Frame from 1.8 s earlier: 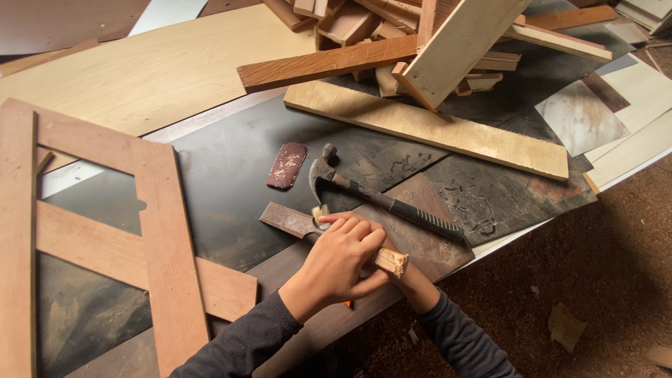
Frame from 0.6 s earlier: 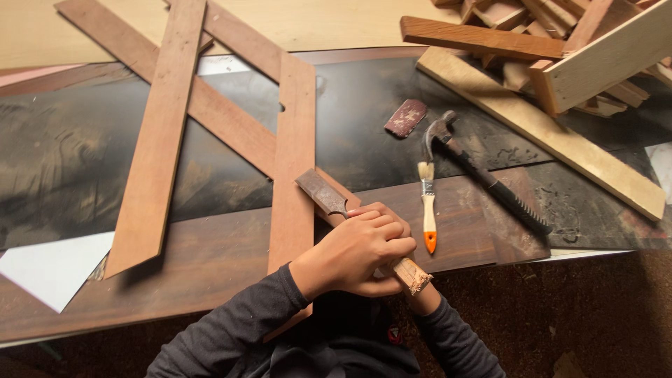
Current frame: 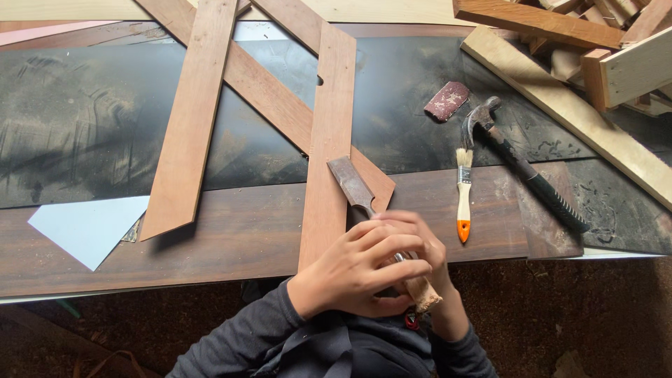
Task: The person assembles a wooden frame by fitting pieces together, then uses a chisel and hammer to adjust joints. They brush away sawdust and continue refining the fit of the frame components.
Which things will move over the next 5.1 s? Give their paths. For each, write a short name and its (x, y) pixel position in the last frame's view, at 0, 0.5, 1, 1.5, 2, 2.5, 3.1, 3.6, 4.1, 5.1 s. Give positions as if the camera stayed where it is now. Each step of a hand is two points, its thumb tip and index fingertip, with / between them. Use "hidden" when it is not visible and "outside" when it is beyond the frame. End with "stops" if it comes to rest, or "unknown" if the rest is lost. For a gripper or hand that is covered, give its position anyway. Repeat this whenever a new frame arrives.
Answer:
wide chisel with wooden handle: (378, 225) (378, 227) (393, 222) (393, 223) (386, 219) (390, 217) (383, 212) (387, 217) (387, 214) (379, 218)
left hand: (409, 300)/(425, 269) (330, 202)/(326, 167) (333, 200)/(322, 155) stops
right hand: (381, 250)/(384, 227) (379, 253)/(379, 244) (402, 246)/(397, 228) (399, 245)/(394, 225) (389, 241)/(383, 220) (396, 243)/(391, 223) (391, 241)/(386, 222) (392, 237)/(387, 219) (395, 240)/(389, 223) (383, 242)/(376, 224)

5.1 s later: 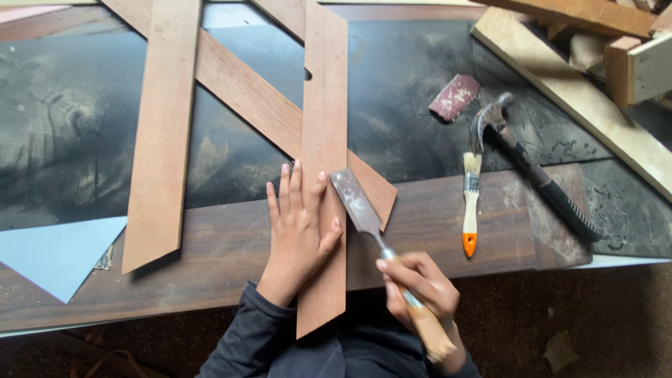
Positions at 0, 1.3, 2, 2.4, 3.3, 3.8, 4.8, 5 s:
wide chisel with wooden handle: (386, 252) (398, 246) (407, 249) (396, 238) (389, 232) (410, 241) (394, 230) (400, 238)
right hand: (391, 278)/(384, 261) (402, 271)/(396, 253) (405, 263)/(401, 247) (402, 265)/(398, 250) (392, 254)/(389, 240) (412, 259)/(408, 244) (401, 253)/(396, 239) (402, 251)/(397, 238)

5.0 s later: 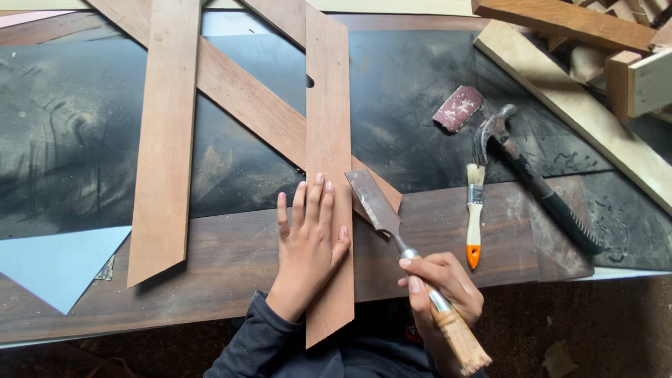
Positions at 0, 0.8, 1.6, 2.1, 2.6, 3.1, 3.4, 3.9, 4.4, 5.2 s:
wide chisel with wooden handle: (408, 255) (404, 262) (407, 263) (395, 254) (398, 254) (400, 251) (400, 250) (394, 250) (407, 262) (398, 258)
right hand: (411, 268)/(405, 254) (409, 278)/(403, 262) (413, 277)/(407, 262) (404, 272)/(400, 257) (401, 271)/(396, 256) (401, 269)/(397, 253) (404, 266)/(400, 252) (401, 271)/(397, 257) (407, 277)/(403, 262) (400, 277)/(398, 263)

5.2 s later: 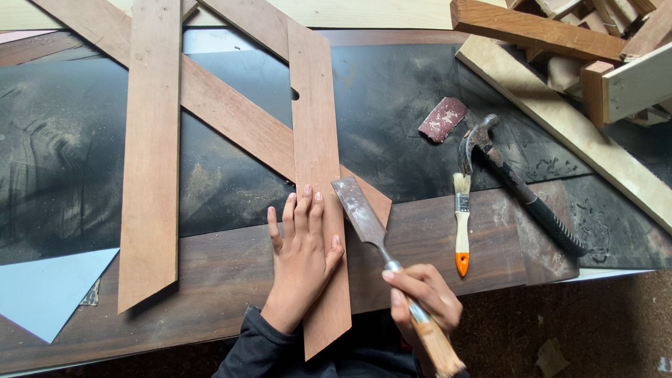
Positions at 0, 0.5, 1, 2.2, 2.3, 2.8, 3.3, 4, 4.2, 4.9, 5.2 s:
wide chisel with wooden handle: (392, 266) (432, 245) (439, 216) (438, 197) (442, 201) (434, 207) stops
small paintbrush with orange-tipped handle: (462, 220) (462, 220) (462, 220) (462, 220) (462, 220) (470, 219) (487, 218) (385, 199) (379, 190) (361, 165) (386, 131)
left hand: (335, 238)/(317, 199) (339, 236)/(321, 197) (398, 251)/(395, 203) (463, 278)/(463, 215) (461, 277)/(462, 219) (451, 282)/(469, 235) (433, 270)/(437, 223) (363, 258)/(333, 211) (360, 257)/(330, 212) (365, 259)/(329, 211) (366, 257)/(330, 211)
right hand: (396, 286)/(392, 272) (433, 263)/(431, 250) (432, 233)/(439, 220) (445, 218)/(452, 191) (457, 225)/(469, 199) (468, 243)/(485, 226) (497, 242)/(502, 233) (405, 216)/(402, 197) (400, 205)/(394, 190) (377, 144)/(369, 145) (404, 119)/(397, 121)

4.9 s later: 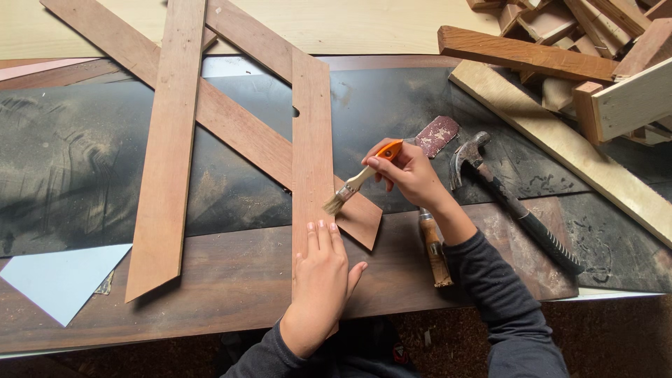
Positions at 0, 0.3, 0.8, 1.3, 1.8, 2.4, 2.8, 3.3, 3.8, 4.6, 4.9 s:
small paintbrush with orange-tipped handle: (360, 178) (382, 147) (374, 156) (371, 163) (364, 180) (379, 140) (358, 181) (357, 181) (374, 161) (356, 131) (351, 173)
right hand: (373, 158)/(368, 160) (397, 135)/(392, 138) (379, 147)/(377, 147) (380, 149)/(377, 151) (373, 158)/(369, 162) (386, 142)/(381, 142) (365, 159)/(362, 165) (367, 159)/(362, 163) (382, 151)/(379, 149) (358, 148)/(357, 142) (358, 154)/(353, 160)

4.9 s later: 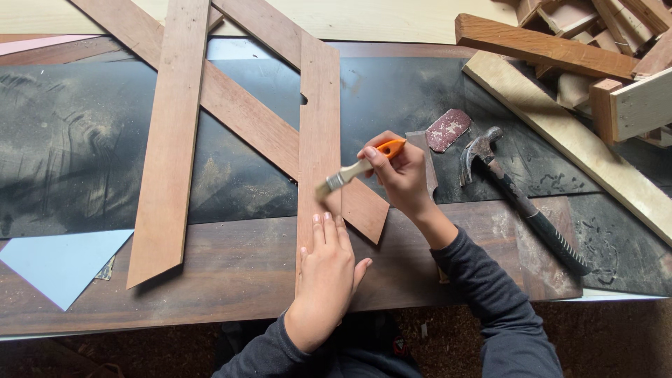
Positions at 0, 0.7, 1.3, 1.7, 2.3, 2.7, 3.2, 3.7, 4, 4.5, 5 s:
small paintbrush with orange-tipped handle: (359, 168) (354, 167) (356, 165) (383, 101) (369, 88) (359, 75) (354, 109) (378, 98) (405, 29) (370, 108) (378, 34)
left hand: (369, 263)/(335, 212) (368, 263)/(337, 213) (344, 227)/(329, 215) (329, 212)/(319, 178) (324, 205)/(305, 165) (322, 201)/(303, 161) (321, 200)/(303, 160) (320, 201)/(304, 158) (321, 201)/(304, 159) (322, 200)/(305, 157) (334, 209)/(316, 149)
right hand: (368, 148)/(362, 155) (364, 144)/(360, 152) (367, 143)/(364, 148) (387, 111)/(386, 107) (374, 87)/(371, 86) (363, 79)/(361, 77) (365, 88)/(362, 95) (388, 72)/(384, 81) (406, 25)/(404, 32) (373, 85)/(371, 96) (383, 32)/(382, 34)

